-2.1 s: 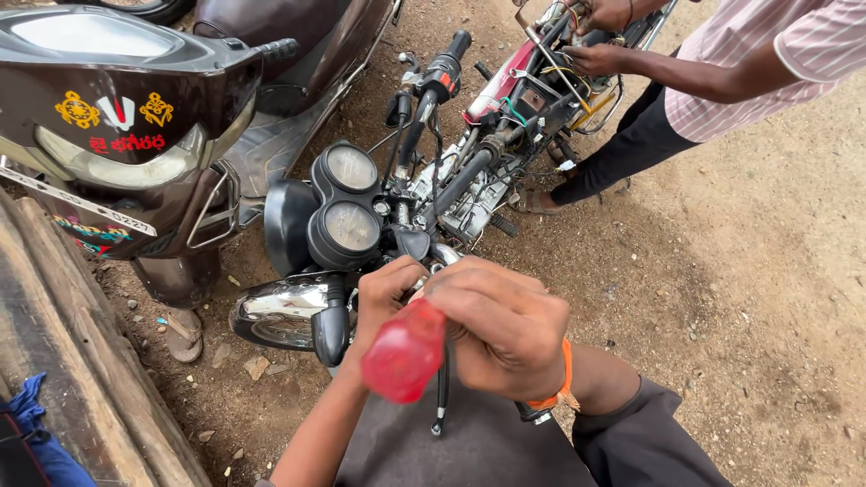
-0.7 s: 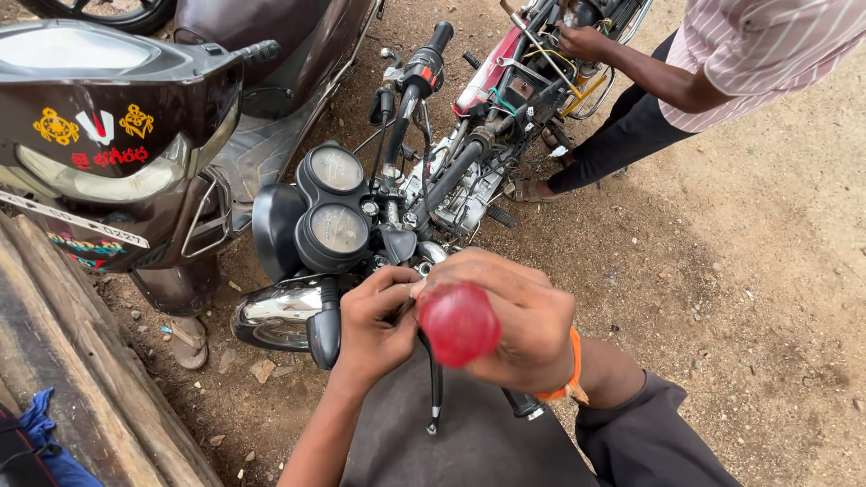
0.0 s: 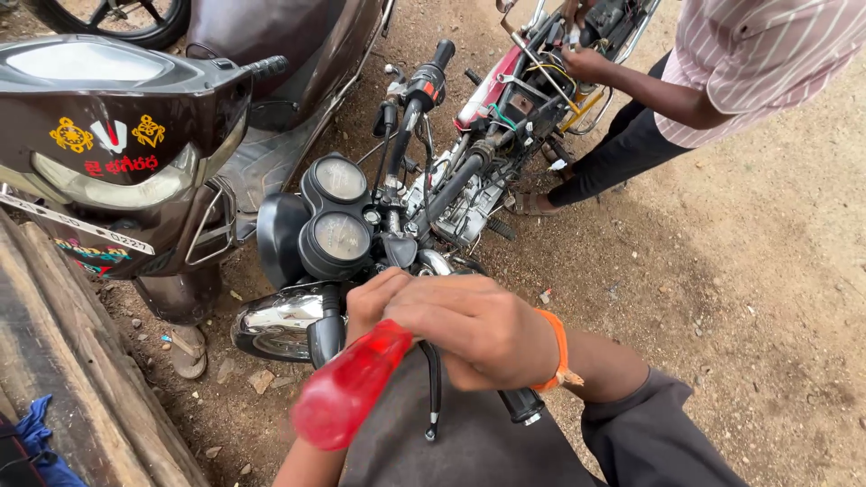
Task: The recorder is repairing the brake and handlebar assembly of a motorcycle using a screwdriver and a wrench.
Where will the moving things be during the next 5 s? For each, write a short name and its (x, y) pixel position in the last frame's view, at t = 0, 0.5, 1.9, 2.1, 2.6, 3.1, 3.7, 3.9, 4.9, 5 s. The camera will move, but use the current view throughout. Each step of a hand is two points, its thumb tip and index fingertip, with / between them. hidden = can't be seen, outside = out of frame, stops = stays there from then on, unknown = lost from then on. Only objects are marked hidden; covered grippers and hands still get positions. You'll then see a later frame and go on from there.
red-handled screwdriver: (379, 352) (643, 228) hidden (502, 349) (505, 361) (504, 358) (495, 344) (496, 344) (485, 354) (492, 353)
small steel wrench: hidden (402, 288) (410, 290) (393, 285) (395, 290) (389, 328) (398, 298) (396, 299) (392, 312) (394, 313)
black handlebar lever: (434, 379) (437, 364) (433, 342) (431, 347) (431, 351) (421, 353) (421, 360) (399, 359) (389, 369) (385, 366)
left hand: (426, 320)/(404, 295) (433, 305)/(424, 280) (423, 282)/(419, 268) (428, 279)/(407, 281) (427, 285)/(414, 278) (374, 295)/(392, 299) (431, 306)/(429, 306) (426, 314)/(420, 316) (417, 322)/(423, 309) (417, 319)/(423, 315)
right hand: (434, 333)/(397, 319) (556, 256)/(564, 243) (526, 375)/(529, 377) (518, 364)/(522, 368) (524, 382)/(527, 384) (521, 373)/(520, 372) (512, 365)/(511, 363) (508, 366)/(507, 363) (511, 392)/(509, 387) (494, 401)/(493, 395)

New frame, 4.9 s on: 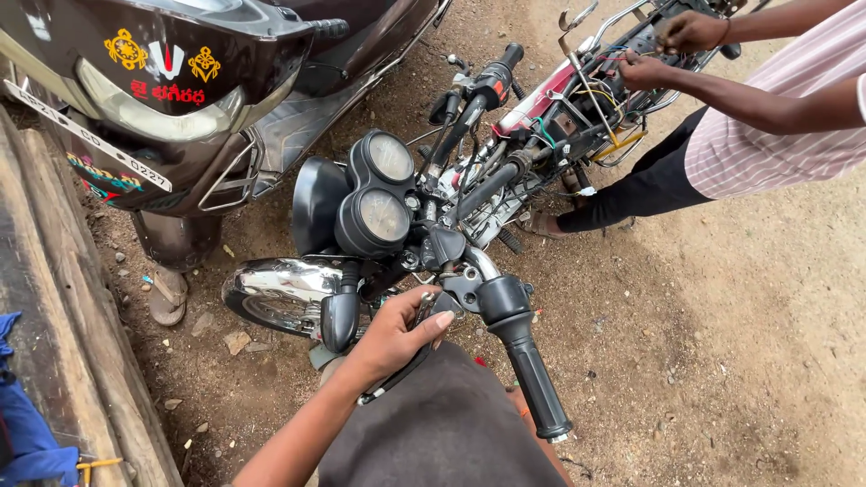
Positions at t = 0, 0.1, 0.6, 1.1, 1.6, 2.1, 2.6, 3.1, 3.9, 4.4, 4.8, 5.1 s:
red-handled screwdriver: (482, 363) (488, 363) (490, 362) (646, 345) (632, 362) (628, 375) (623, 369) (623, 359) (632, 372) (642, 380) (632, 384) (639, 387)
small steel wrench: (425, 303) (426, 305) (422, 299) (431, 299) (444, 269) (453, 267) (442, 265) (435, 264) (433, 271) (435, 272) (436, 272) (435, 264)
black handlebar lever: (413, 360) (409, 357) (404, 355) (456, 358) (468, 361) stops
left hand: (450, 319)/(455, 307) (451, 315)/(454, 312) (444, 316)/(453, 293) (448, 294)/(461, 294) (465, 272)/(453, 289) (478, 267)/(461, 282) (477, 268)/(452, 279) (461, 265)/(433, 294) (474, 283)/(444, 293) (462, 282)/(447, 298) (477, 290)/(450, 299) (474, 281)/(438, 294)
right hand: (501, 405)/(499, 399) (482, 410)/(481, 405) (501, 398)/(500, 392) (625, 358)/(617, 366) (607, 380)/(601, 381) (582, 397)/(596, 398) (581, 389)/(592, 389) (586, 382)/(593, 384) (595, 396)/(600, 396) (606, 402)/(610, 402) (598, 406)/(600, 403) (601, 405)/(604, 407)

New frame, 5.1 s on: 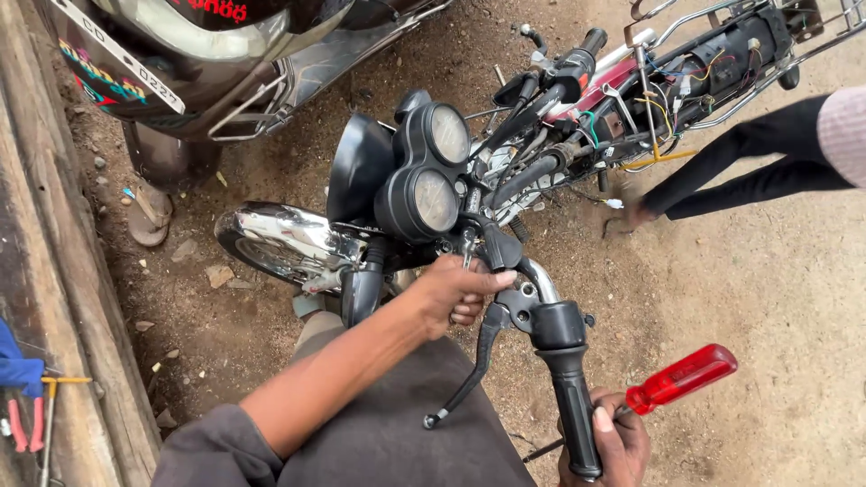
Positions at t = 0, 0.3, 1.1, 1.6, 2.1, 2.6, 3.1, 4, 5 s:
red-handled screwdriver: (639, 400) (644, 402) (653, 405) (658, 397) (676, 411) (696, 360) (522, 275) (524, 233) (536, 266)
small steel wrench: (468, 252) (475, 260) (466, 269) (473, 313) (485, 309) (473, 298) (484, 297) (503, 297) (498, 300)
black handlebar lever: (480, 365) (480, 365) (480, 365) (486, 371) (462, 371) (444, 346) (460, 349) (488, 353) (486, 371)
left hand: (509, 278)/(466, 284) (514, 278)/(495, 291) (497, 283)/(494, 292) (512, 334)/(507, 332) (507, 310)/(493, 323) (493, 302)/(495, 289) (510, 314)/(504, 279) (521, 304)/(526, 294) (516, 302)/(504, 318)
right hand: (600, 411)/(600, 412) (607, 412)/(604, 412) (617, 418)/(611, 418) (618, 412)/(616, 410) (625, 410)/(631, 420) (631, 338)/(651, 318) (547, 260)/(510, 256) (524, 272)/(519, 254) (534, 278)/(527, 266)

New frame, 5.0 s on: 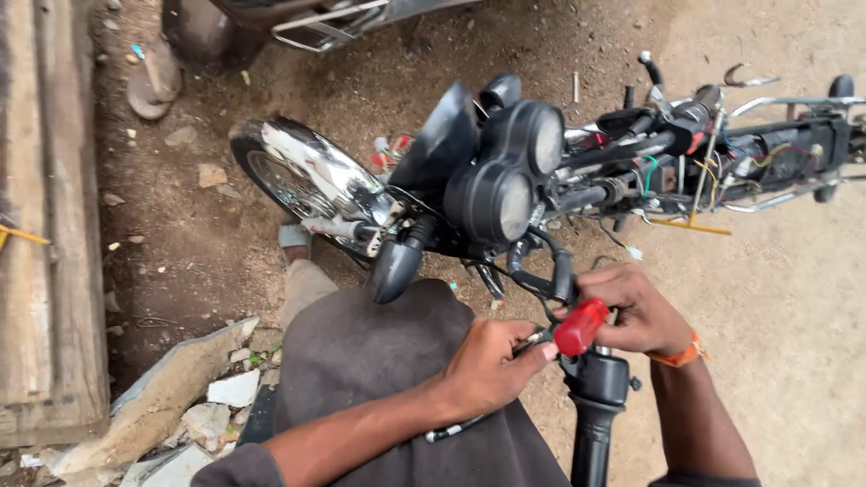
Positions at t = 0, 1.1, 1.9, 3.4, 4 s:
red-handled screwdriver: (585, 322) (581, 338) (565, 366) (318, 279) outside
small steel wrench: (530, 340) (525, 333) (514, 326) (199, 385) (44, 336)
black handlebar lever: (491, 405) (496, 369) (471, 363) hidden hidden
left hand: (552, 351)/(529, 359) (558, 358)/(563, 298) (553, 365)/(548, 350) (204, 377)/(209, 377) (35, 339)/(45, 343)
right hand: (580, 334)/(572, 317) (602, 301)/(573, 272) (598, 306)/(567, 303) (367, 277)/(368, 268) (101, 309)/(52, 325)

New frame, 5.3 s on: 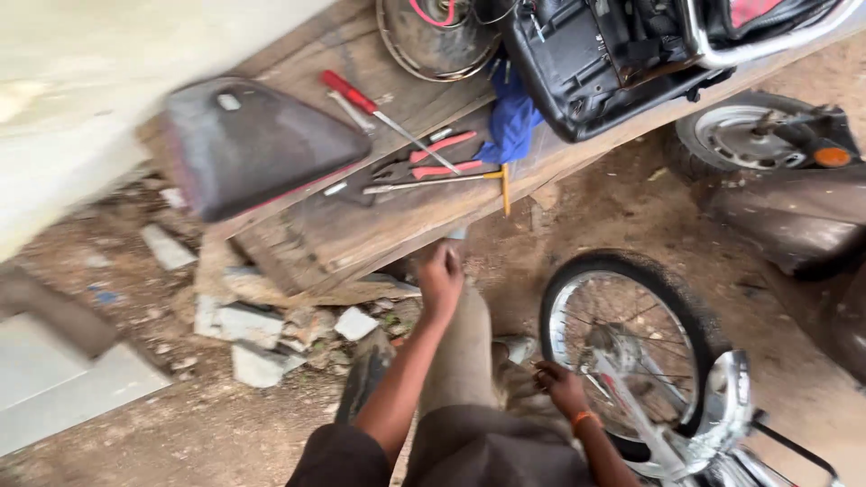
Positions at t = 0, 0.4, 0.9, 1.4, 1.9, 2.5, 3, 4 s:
black handlebar lever: hidden hidden (680, 369) (680, 369) (595, 434) (622, 421) (621, 432) (626, 479)
left hand: (458, 251)/(460, 245) (473, 317)/(469, 311) (601, 325)/(596, 313) outside outside outside outside outside
right hand: (540, 372)/(536, 363) (557, 371)/(554, 366) (602, 414)/(597, 405) outside/(742, 486) outside outside outside outside

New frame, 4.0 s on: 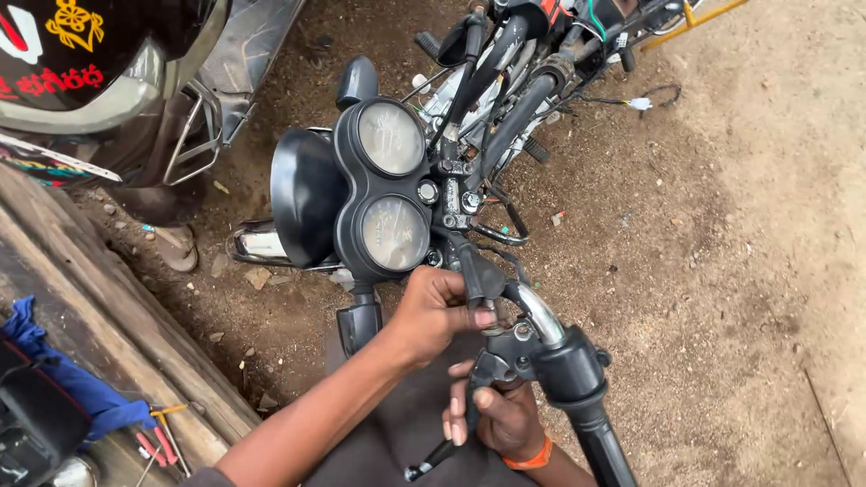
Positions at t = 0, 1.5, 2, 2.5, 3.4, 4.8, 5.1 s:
black handlebar lever: (468, 413) (476, 410) (513, 413) (514, 399) (527, 417) (525, 416) (527, 410)
left hand: (492, 320)/(495, 310) (491, 312)/(496, 303) (489, 310)/(493, 300) (479, 309)/(488, 296) (487, 301)/(486, 299) (488, 315)/(498, 294) (506, 297)/(495, 272)
right hand: (484, 393)/(457, 368) (477, 390)/(456, 373) (501, 388)/(473, 371) (502, 390)/(479, 363) (511, 389)/(484, 361) (511, 391)/(485, 357) (511, 385)/(485, 353)

